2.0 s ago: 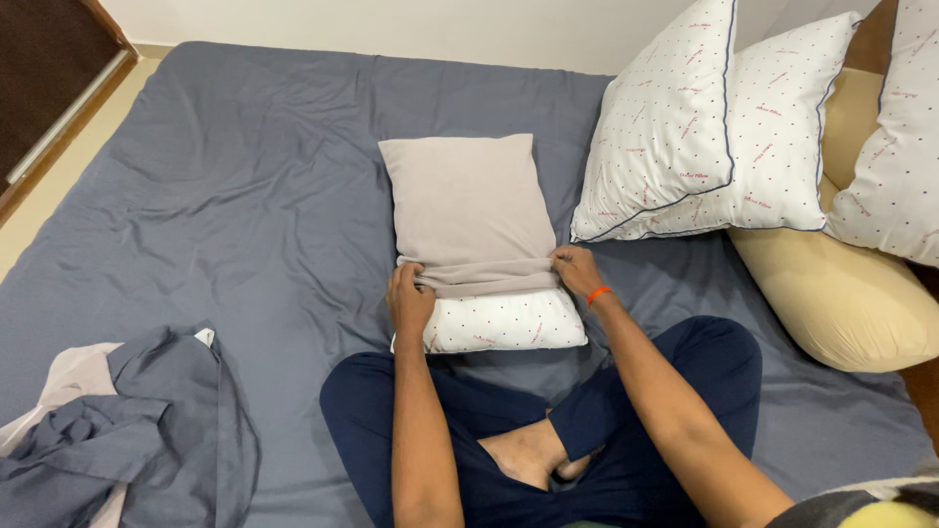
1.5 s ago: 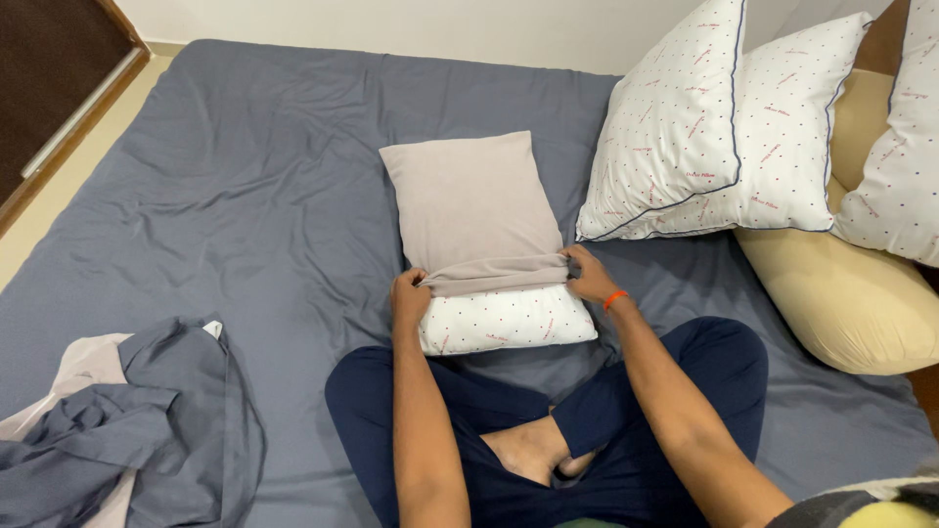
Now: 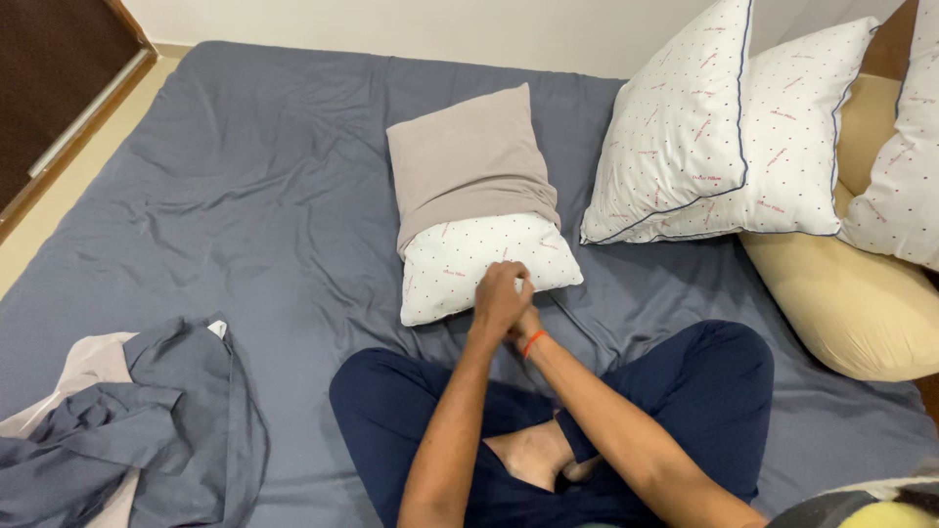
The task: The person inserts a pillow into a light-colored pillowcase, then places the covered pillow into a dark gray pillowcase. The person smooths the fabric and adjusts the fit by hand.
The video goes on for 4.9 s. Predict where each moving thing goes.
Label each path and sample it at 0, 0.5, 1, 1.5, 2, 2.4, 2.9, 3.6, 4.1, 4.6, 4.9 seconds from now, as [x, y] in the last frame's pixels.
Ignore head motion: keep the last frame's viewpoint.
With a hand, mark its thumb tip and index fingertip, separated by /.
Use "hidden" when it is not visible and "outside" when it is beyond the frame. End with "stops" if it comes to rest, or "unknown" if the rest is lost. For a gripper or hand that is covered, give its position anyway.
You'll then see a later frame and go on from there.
light beige pillowcase: [468, 166] [488, 169] [478, 177] [481, 183] [481, 187] [483, 194] stops
small white dotted pillow: [481, 261] [515, 265] [502, 281] [512, 298] [516, 302] [497, 310] [501, 301] [512, 301] [511, 302] [506, 294] [505, 292]
left hand: [525, 280]/[523, 273] [465, 279]/[436, 263] [463, 278]/[427, 261] [465, 272]/[456, 255] [459, 276]/[456, 262] [451, 273]/[444, 267] [465, 301]/[451, 273] [449, 286]/[441, 274] [437, 308]/[428, 284] [442, 284]/[439, 281] [436, 279]/[433, 287]
right hand: [502, 297]/[499, 300] [581, 251]/[582, 247] [541, 236]/[536, 218] [552, 264]/[544, 250] [552, 260]/[539, 248] [529, 307]/[533, 266] [530, 272]/[538, 253] [576, 273]/[574, 243] [572, 279]/[566, 248] [557, 265]/[556, 253] [555, 264]/[558, 253]

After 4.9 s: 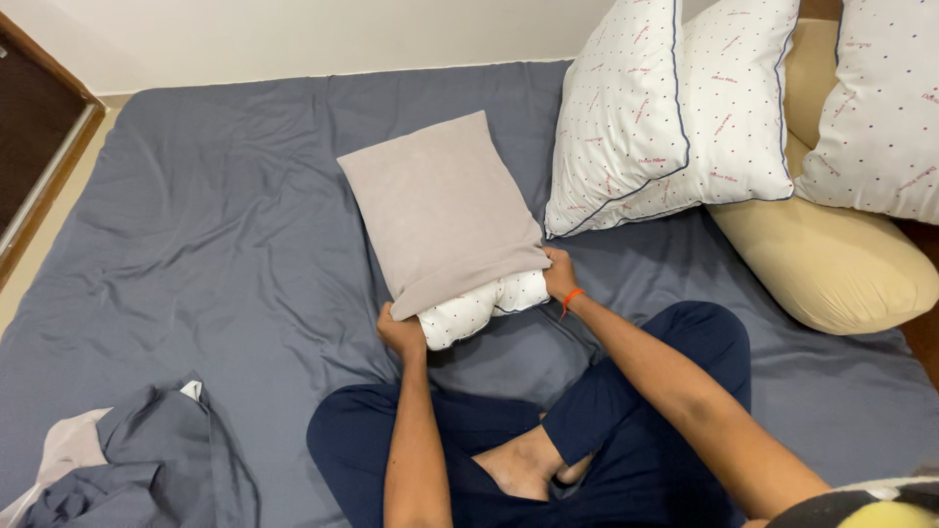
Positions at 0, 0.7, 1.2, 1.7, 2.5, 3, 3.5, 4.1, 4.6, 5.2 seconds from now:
light beige pillowcase: [442, 211] [446, 217] [440, 233] [444, 226] [443, 231] [443, 237] [450, 235] stops
small white dotted pillow: [478, 305] [482, 317] [431, 350] [426, 353] [478, 337] [494, 326] [434, 356] [430, 359] hidden hidden
left hand: [406, 304]/[404, 313] [407, 320]/[391, 305] [503, 310]/[486, 282] [478, 311]/[480, 299] [481, 287]/[475, 296] [457, 300]/[453, 301] [466, 344]/[462, 333] [416, 370]/[442, 359] [383, 388]/[408, 363] [416, 364]/[391, 357]
right hand: [525, 268]/[527, 256] [545, 269]/[553, 261] [523, 294]/[517, 276] [510, 305]/[508, 289] [522, 312]/[525, 311] [536, 319]/[523, 316] [555, 322]/[542, 333] [578, 317]/[570, 333] [585, 318]/[584, 331] [568, 315]/[570, 309]

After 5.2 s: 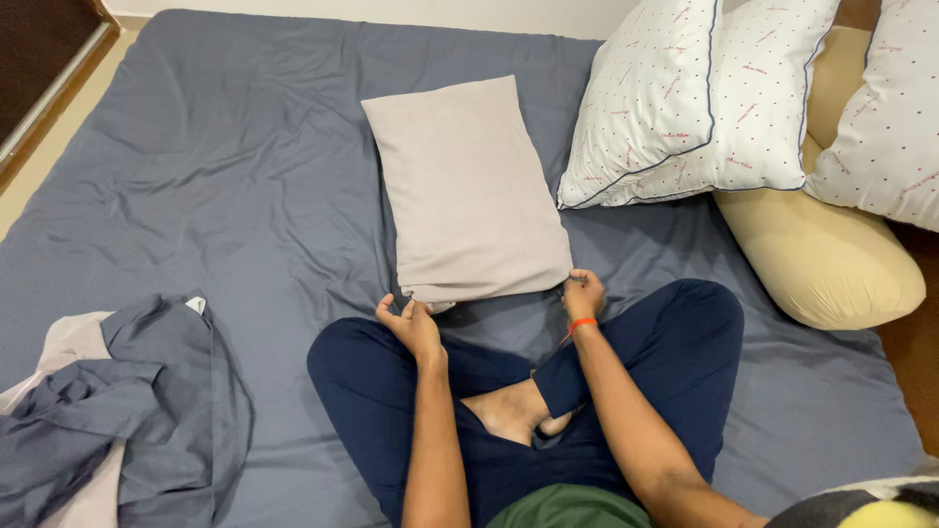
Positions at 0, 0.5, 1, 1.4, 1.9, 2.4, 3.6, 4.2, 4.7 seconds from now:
light beige pillowcase: [465, 191] [457, 166] [507, 97] [497, 188] [496, 195] [498, 192] [484, 194] [472, 56] [460, 163]
left hand: [420, 303]/[396, 294] [396, 211]/[376, 216] [639, 154]/[635, 151] [557, 279]/[553, 280] [488, 301]/[487, 255] [491, 287]/[494, 283] [465, 239]/[426, 238] [438, 107]/[409, 102] [426, 230]/[408, 245]
right hand: [569, 279]/[571, 274] [499, 274]/[541, 233] [427, 185]/[416, 180] [470, 331]/[467, 331] [534, 305]/[537, 245] [532, 271]/[533, 259] [542, 228]/[550, 222] [542, 94]/[557, 80] [537, 227]/[541, 225]

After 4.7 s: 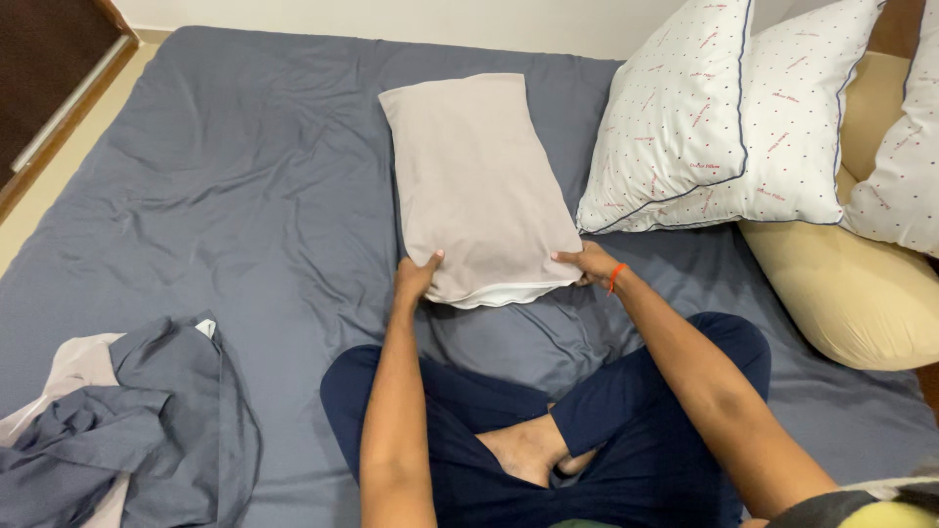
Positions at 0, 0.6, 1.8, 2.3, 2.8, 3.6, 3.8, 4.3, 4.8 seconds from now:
left hand: [442, 255]/[422, 268] [418, 283]/[395, 276] [417, 274]/[411, 271] [419, 283]/[417, 270] [417, 276]/[417, 266] [401, 269]/[399, 260] [427, 265]/[425, 255] [577, 283]/[572, 266] [422, 292]/[415, 284]
right hand: [556, 255]/[559, 251] [598, 277]/[601, 273] [589, 258]/[595, 251] [591, 256]/[590, 244] [606, 235]/[603, 231] [586, 271]/[584, 261] [589, 260]/[588, 258] [592, 257]/[587, 259] [594, 253]/[591, 256]

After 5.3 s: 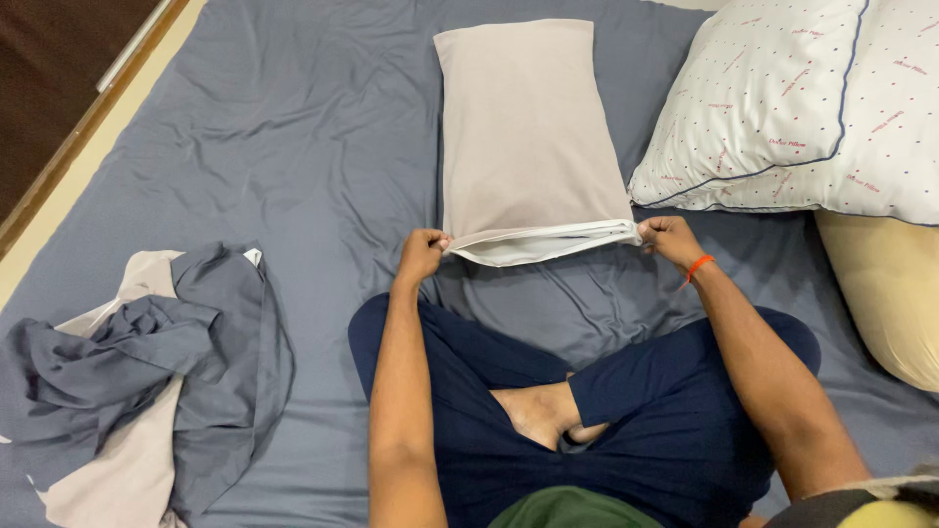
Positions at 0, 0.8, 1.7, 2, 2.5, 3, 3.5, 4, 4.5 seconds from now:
left hand: [445, 239]/[448, 239] [444, 239]/[449, 245] [442, 253]/[424, 238] [471, 265]/[448, 271] [506, 273]/[497, 268] [520, 265]/[516, 265] [521, 258]/[521, 261] [521, 256]/[522, 258] [527, 251]/[528, 256]
right hand: [638, 227]/[632, 233] [522, 280]/[519, 260] [534, 243]/[536, 248] [544, 248]/[539, 250] [541, 249]/[543, 252] [544, 252]/[548, 256] [546, 259]/[549, 262] stops

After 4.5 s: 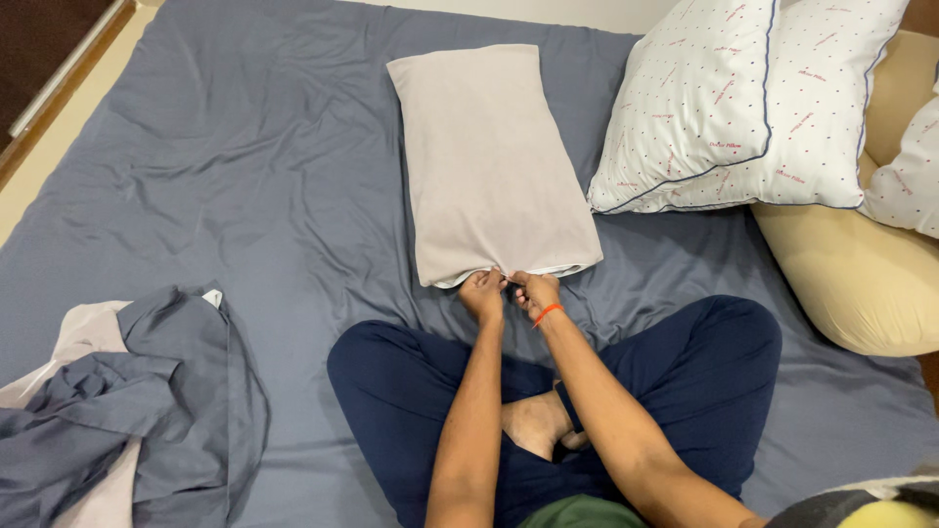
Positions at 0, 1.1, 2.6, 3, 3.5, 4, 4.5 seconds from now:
left hand: [495, 265]/[496, 270] [505, 270]/[510, 282] [447, 281]/[448, 290] [453, 286]/[453, 296] [457, 298]/[439, 296] [496, 279]/[475, 239] [433, 271]/[428, 274]
right hand: [513, 274]/[517, 275] [520, 263]/[519, 278] [599, 269]/[593, 264] [606, 246]/[630, 229] [511, 303]/[503, 245] [528, 300]/[516, 268] [577, 245]/[574, 250]

